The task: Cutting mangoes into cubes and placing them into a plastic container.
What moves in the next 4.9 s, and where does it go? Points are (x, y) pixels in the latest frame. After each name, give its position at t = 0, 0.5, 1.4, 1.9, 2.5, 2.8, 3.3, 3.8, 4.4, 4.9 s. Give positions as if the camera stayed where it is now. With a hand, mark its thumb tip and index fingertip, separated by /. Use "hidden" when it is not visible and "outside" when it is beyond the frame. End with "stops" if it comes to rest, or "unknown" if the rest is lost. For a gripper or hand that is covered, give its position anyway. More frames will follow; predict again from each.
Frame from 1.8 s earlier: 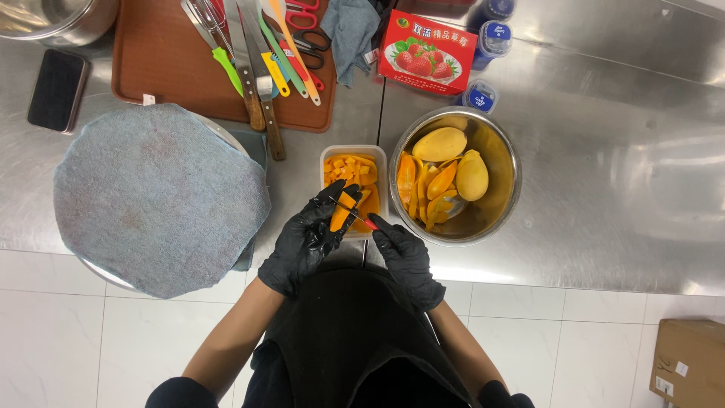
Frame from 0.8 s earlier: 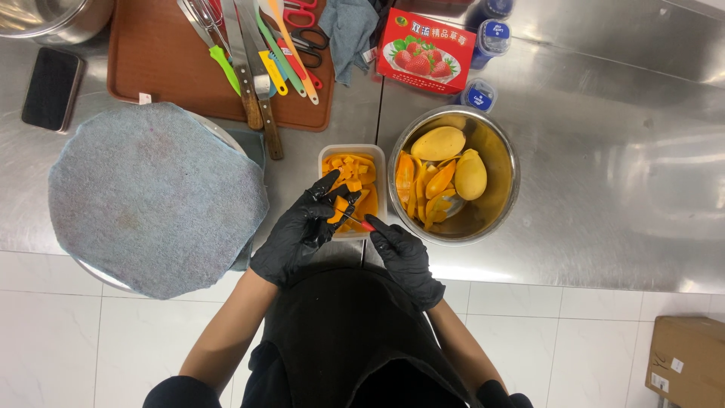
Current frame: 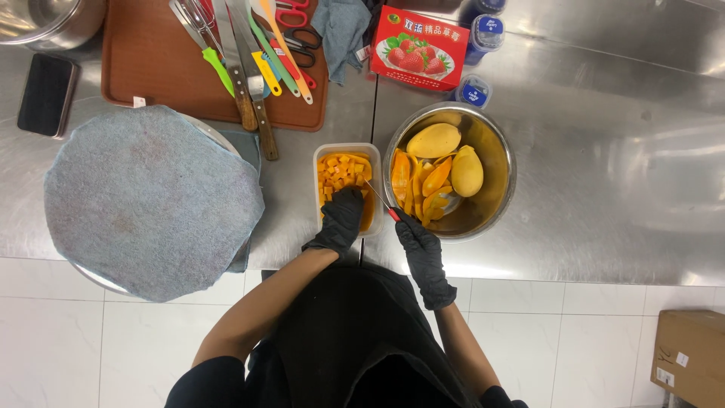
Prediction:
small red-handled knife: (385, 204) (388, 202) (385, 215) (370, 216) (367, 215) (370, 214) (372, 216) (367, 208) (367, 221) (364, 221)
long peeled mango slice: hidden (353, 183) (349, 221) (338, 237) (327, 223) (331, 227) (336, 228) (334, 226) (333, 231) (333, 234)
left hand: (351, 203)/(349, 194) (358, 189)/(350, 179) (359, 199)/(364, 195) (353, 210)/(360, 208) (332, 216)/(338, 193) (329, 215)/(339, 200) (333, 214)/(344, 204) (333, 215)/(338, 204) (336, 214)/(342, 203) (337, 218)/(344, 211)
right hand: (398, 228)/(397, 213) (404, 227)/(401, 214) (400, 234)/(398, 219) (383, 233)/(379, 212) (383, 234)/(380, 217) (384, 233)/(381, 218) (385, 233)/(383, 213) (381, 228)/(379, 210) (382, 238)/(379, 216) (378, 237)/(374, 215)

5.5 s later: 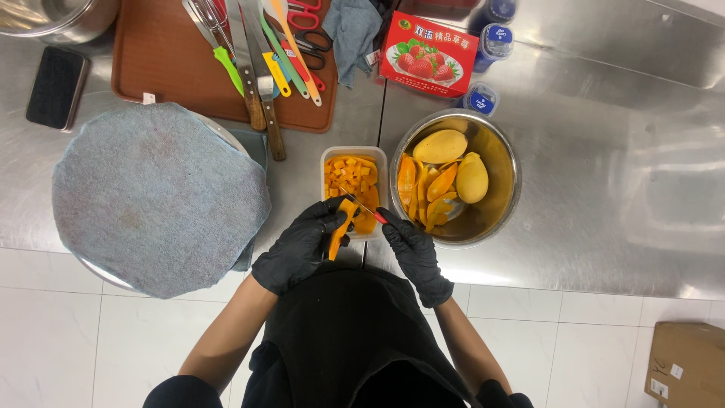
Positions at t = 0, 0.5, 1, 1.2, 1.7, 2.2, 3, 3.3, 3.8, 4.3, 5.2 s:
long peeled mango slice: (340, 229) (339, 226) (339, 227) (342, 229) (339, 216) (347, 224) (336, 205) (341, 205) (347, 212) (346, 201) (357, 209)
left hand: (343, 215)/(348, 204) (341, 208)/(350, 198) (341, 210)/(347, 202) (343, 212)/(351, 204) (337, 209)/(341, 190) (343, 212)/(351, 202) (332, 212)/(335, 188) (338, 218)/(339, 192) (344, 226)/(345, 196) (341, 211)/(344, 186) (349, 224)/(355, 199)

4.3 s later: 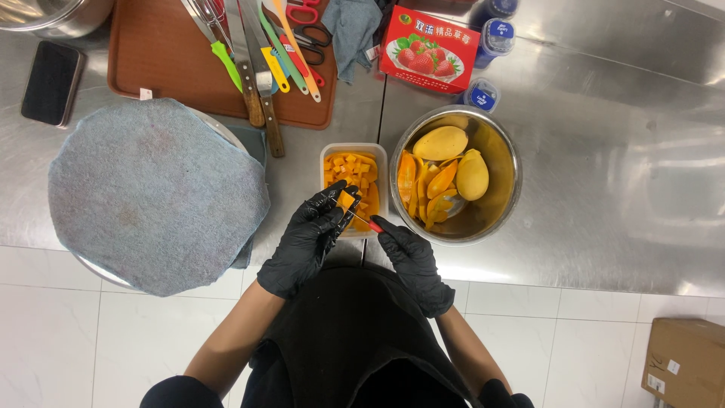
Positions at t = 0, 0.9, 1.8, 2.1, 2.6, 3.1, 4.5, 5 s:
small red-handled knife: (367, 222) (370, 220) (372, 218) (367, 218) (363, 222) (362, 218) (401, 203) (403, 202)
left hand: (340, 211)/(343, 185) (349, 224)/(354, 199) (338, 213)/(343, 198) (339, 213)/(340, 199) (331, 205)/(331, 185) (343, 215)/(344, 195) (382, 204)/(371, 190) (375, 192)/(366, 190)
right hand: (380, 240)/(377, 218) (383, 236)/(381, 214) (385, 237)/(382, 219) (379, 236)/(380, 212) (378, 240)/(376, 219) (376, 235)/(373, 214) (417, 224)/(410, 233) (420, 224)/(412, 230)

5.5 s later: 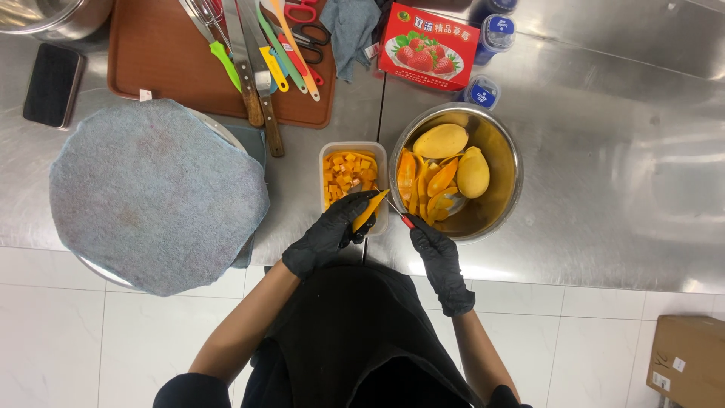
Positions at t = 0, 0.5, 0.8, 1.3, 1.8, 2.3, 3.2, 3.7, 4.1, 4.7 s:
small red-handled knife: (400, 213) (387, 220) (380, 215) (373, 222) (367, 220) stops
tapered peeled mango slice: (369, 211) (363, 218) (368, 219) (350, 215) (344, 211) (358, 225) (351, 213) (357, 221) (336, 205) (354, 210)
left hand: (362, 203)/(378, 199) (356, 217)/(368, 210) (357, 222)/(368, 213) (346, 209)/(357, 206) (339, 211)/(345, 202) (352, 222)/(365, 222) (342, 220)/(349, 206) (349, 230)/(360, 209) (330, 210)/(337, 188) (348, 219)/(356, 196)
right hand: (413, 235)/(411, 219) (401, 239)/(399, 222) (393, 233)/(389, 215) (386, 240)/(384, 221) (380, 238)/(378, 220) stops

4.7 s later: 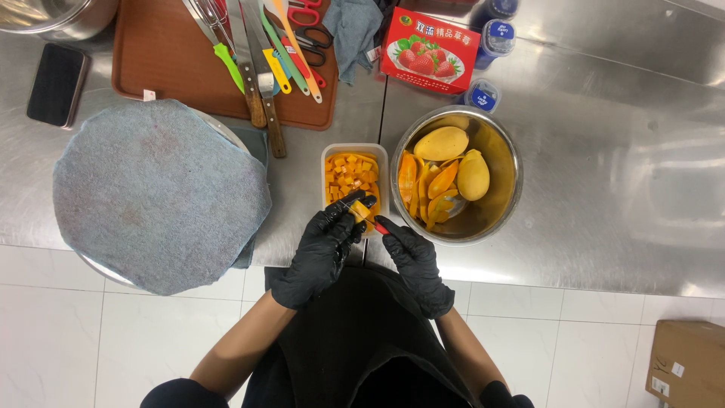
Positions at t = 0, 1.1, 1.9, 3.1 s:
small red-handled knife: (372, 223) (369, 216) (374, 227) (401, 205)
left hand: (354, 220)/(361, 196) (334, 210)/(340, 201) (341, 209)/(351, 195) (353, 203)/(354, 197)
right hand: (384, 242)/(382, 221) (383, 233)/(386, 209) (388, 244)/(384, 222) (416, 233)/(411, 224)

